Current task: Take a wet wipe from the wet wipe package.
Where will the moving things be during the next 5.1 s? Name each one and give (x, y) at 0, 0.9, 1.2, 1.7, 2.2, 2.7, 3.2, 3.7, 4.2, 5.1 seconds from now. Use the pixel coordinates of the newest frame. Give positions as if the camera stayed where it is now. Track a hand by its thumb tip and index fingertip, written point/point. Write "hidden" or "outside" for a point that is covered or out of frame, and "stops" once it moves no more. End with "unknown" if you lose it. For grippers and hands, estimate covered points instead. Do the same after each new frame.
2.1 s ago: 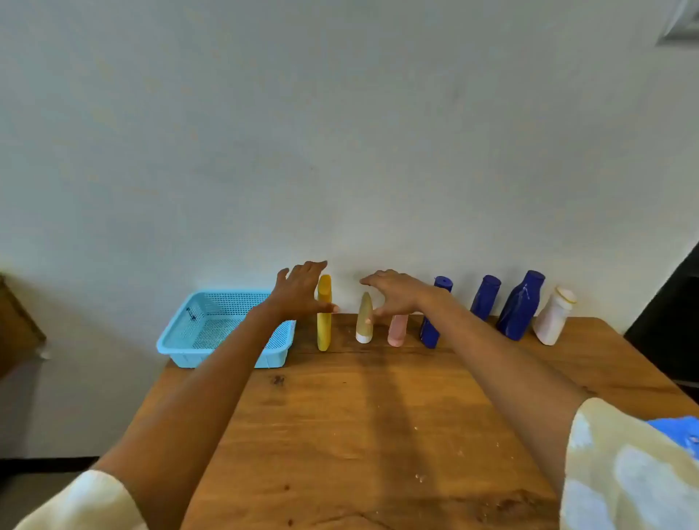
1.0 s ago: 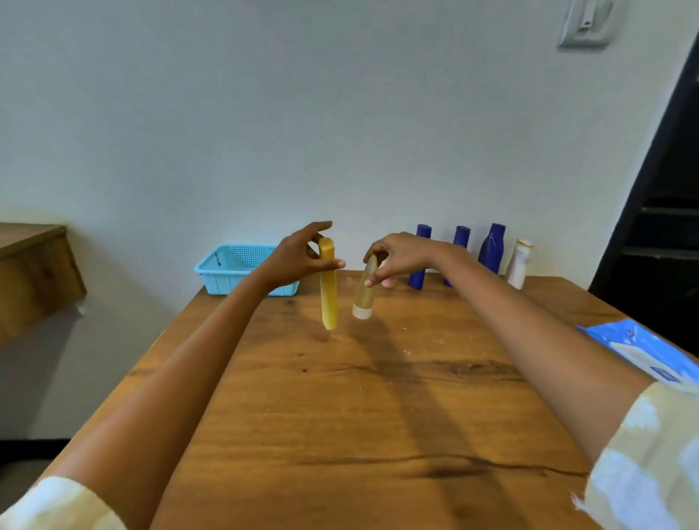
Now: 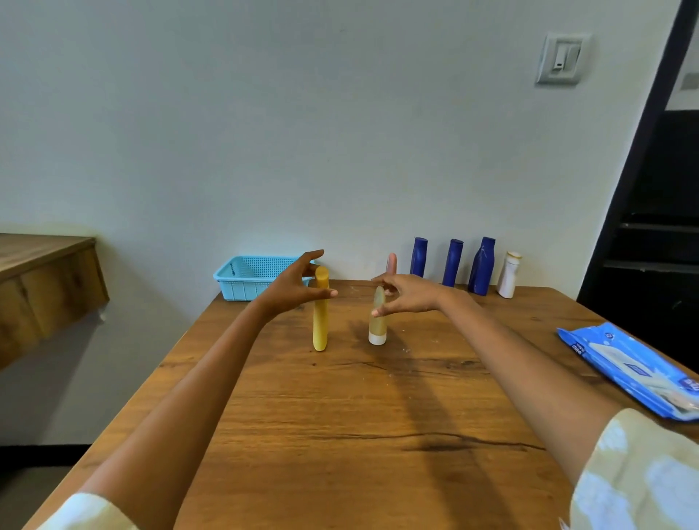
blue wet wipe package: (633, 369) (639, 372) (603, 366) (571, 365) (583, 367) (583, 369) (591, 373) (588, 372) (584, 373) (581, 369)
white wet wipe: hidden hidden hidden hidden hidden hidden (605, 367) (598, 351) (604, 342) (605, 337)
left hand: (336, 293)/(324, 252) (554, 361)/(548, 336) (589, 365)/(569, 334) (597, 376)/(552, 327) (598, 380)/(549, 324) (600, 364)/(534, 308) (603, 370)/(540, 309) stops
right hand: (369, 311)/(372, 280) (602, 344)/(601, 332) (624, 361)/(643, 367) (576, 358)/(601, 359) (575, 335)/(590, 337) (584, 343)/(572, 340) (602, 362)/(605, 364) (608, 329)/(611, 337) (623, 331)/(618, 335) (623, 328)/(616, 334)

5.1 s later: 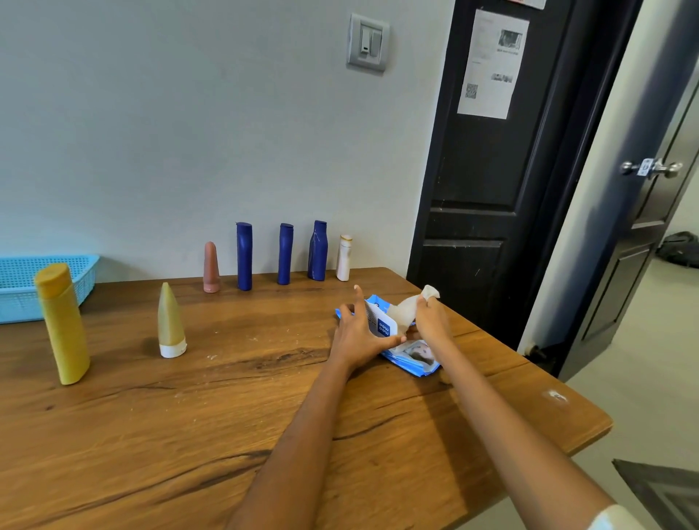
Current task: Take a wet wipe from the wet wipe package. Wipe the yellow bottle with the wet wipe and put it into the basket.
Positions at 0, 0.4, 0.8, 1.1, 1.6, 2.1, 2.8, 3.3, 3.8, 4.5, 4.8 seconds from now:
yellow bottle: (63, 325) (63, 325) (63, 325) (63, 325) (63, 325) (63, 325) (63, 325) (63, 325) (63, 325) (17, 267) (3, 235)
blue wet wipe package: (398, 340) (396, 342) (395, 336) (396, 339) (399, 339) (399, 325) (389, 319) stops
white wet wipe: (412, 307) (411, 296) (426, 294) (397, 311) (407, 300) (385, 277) (259, 297) (197, 285) (88, 207) (87, 217) outside
left hand: (405, 337)/(356, 283) (404, 336)/(354, 285) (405, 344)/(384, 312) (405, 344)/(386, 322) (398, 325)/(380, 313) (385, 323)/(382, 311) (241, 299)/(245, 292) (194, 280)/(201, 275) (68, 259)/(41, 222) outside outside
right hand: (423, 296)/(420, 302) (424, 287)/(422, 292) (434, 274)/(437, 284) (392, 327)/(405, 315) (396, 307)/(404, 305) (383, 284)/(388, 279) (267, 292)/(275, 287) (187, 287)/(190, 275) (95, 195)/(90, 190) (102, 205)/(90, 201) outside

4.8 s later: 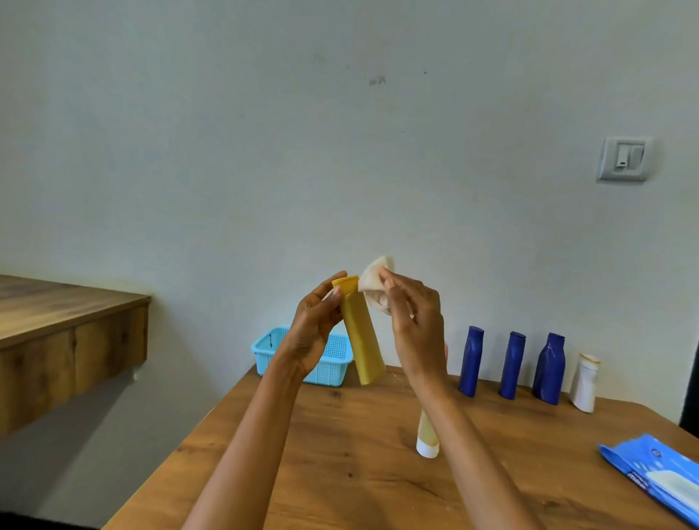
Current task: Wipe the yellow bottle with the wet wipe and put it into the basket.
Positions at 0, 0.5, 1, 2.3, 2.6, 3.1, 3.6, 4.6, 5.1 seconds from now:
yellow bottle: (359, 330) (372, 323) (370, 325) (380, 331) (377, 311) (366, 326) (364, 320) (355, 310) (347, 283)
white wet wipe: (376, 283) (373, 273) (371, 274) (380, 298) (373, 333) (377, 339) (374, 320) (364, 334) (371, 359)
left hand: (344, 291)/(350, 276) (356, 280)/(361, 265) (361, 285)/(365, 267) (371, 293)/(372, 272) (367, 288)/(357, 271) (354, 286)/(349, 273) (348, 283)/(353, 273) (337, 279)/(338, 270) (356, 286)/(348, 280)
right hand: (389, 284)/(385, 268) (375, 273)/(378, 259) (360, 286)/(369, 273) (376, 317)/(386, 280) (370, 367)/(372, 328) (382, 358)/(382, 330) (379, 329)/(382, 306) (369, 340)/(371, 325) (352, 299)/(356, 280)

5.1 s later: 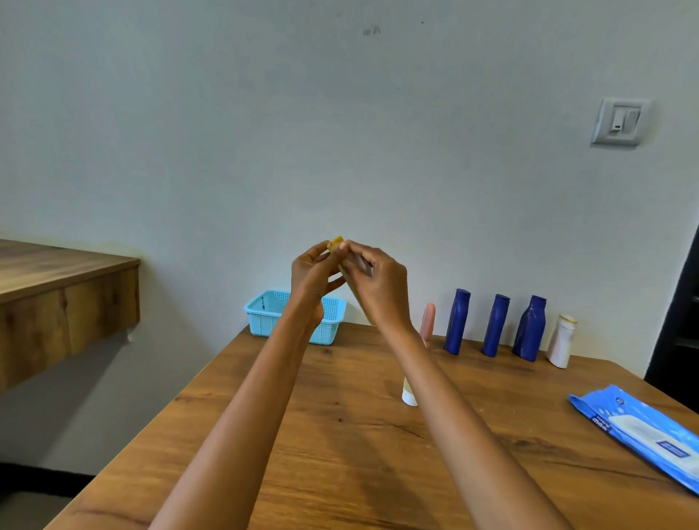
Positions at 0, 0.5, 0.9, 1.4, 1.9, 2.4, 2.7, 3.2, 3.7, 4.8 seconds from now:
yellow bottle: (337, 243) (328, 274) (347, 284) (341, 278) (338, 288) (328, 300) (353, 319) (350, 315) (338, 314) (338, 294)
white wet wipe: (360, 315) (365, 338) (360, 264) (362, 296) (342, 266) (336, 303) (361, 277) (368, 273) (366, 283) (353, 306)
left hand: (346, 245)/(338, 241) (309, 238)/(303, 240) (329, 249)/(337, 242) (326, 244)/(323, 236) (334, 250)/(322, 247) (327, 264)/(315, 264) (358, 281)/(360, 278) (367, 298)/(365, 267) (361, 296)/(351, 264) (335, 263)/(330, 245)
right hand: (342, 257)/(347, 239) (364, 306)/(364, 293) (365, 235)/(366, 231) (364, 281)/(356, 296) (343, 274)/(342, 252) (337, 309)/(334, 299) (363, 279)/(365, 263) (371, 276)/(369, 266) (374, 272)/(366, 262) (360, 300)/(343, 295)

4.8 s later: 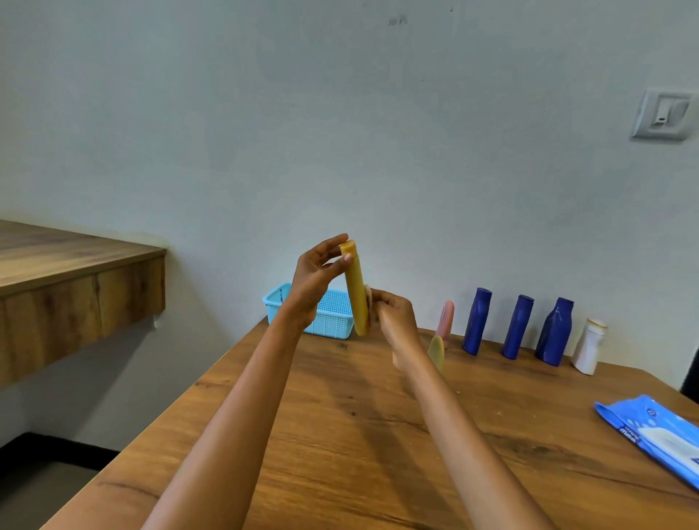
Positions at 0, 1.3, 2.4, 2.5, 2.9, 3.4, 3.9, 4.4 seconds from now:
yellow bottle: (355, 288) (369, 292) (367, 297) (369, 300) (366, 292) (373, 303) (357, 290) (355, 299)
white wet wipe: (369, 301) (385, 271) (376, 269) (378, 272) (367, 250) (378, 262) (365, 283) (363, 282)
left hand: (352, 256)/(348, 239) (352, 253)/(351, 246) (371, 267)/(367, 250) (372, 269)/(368, 254) (365, 259)/(361, 250) (376, 266)/(375, 261) (350, 252)/(346, 254) (358, 257)/(352, 263)
right hand: (377, 295)/(359, 289) (382, 272)/(378, 264) (378, 271)/(373, 262) (380, 274)/(375, 264) (367, 270)/(367, 245) (381, 267)/(381, 251) (369, 292)/(364, 279) (354, 285)/(357, 275)

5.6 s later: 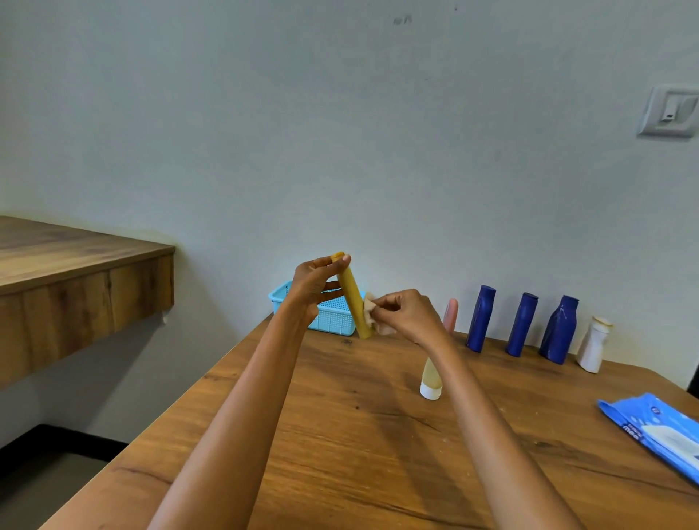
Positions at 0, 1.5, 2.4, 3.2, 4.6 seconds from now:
yellow bottle: (352, 295) (344, 291) (353, 278) (355, 287) (350, 315)
white wet wipe: (375, 314) (368, 283) (377, 307) (364, 262) (361, 312)
left hand: (350, 258)/(345, 259) (333, 257)/(338, 257) (346, 254)/(342, 235) (355, 256)/(351, 241) (364, 279)/(349, 275)
right hand: (367, 307)/(368, 307) (369, 273)/(370, 262) (374, 292)/(366, 305) (363, 258)/(357, 266) (361, 306)/(353, 315)

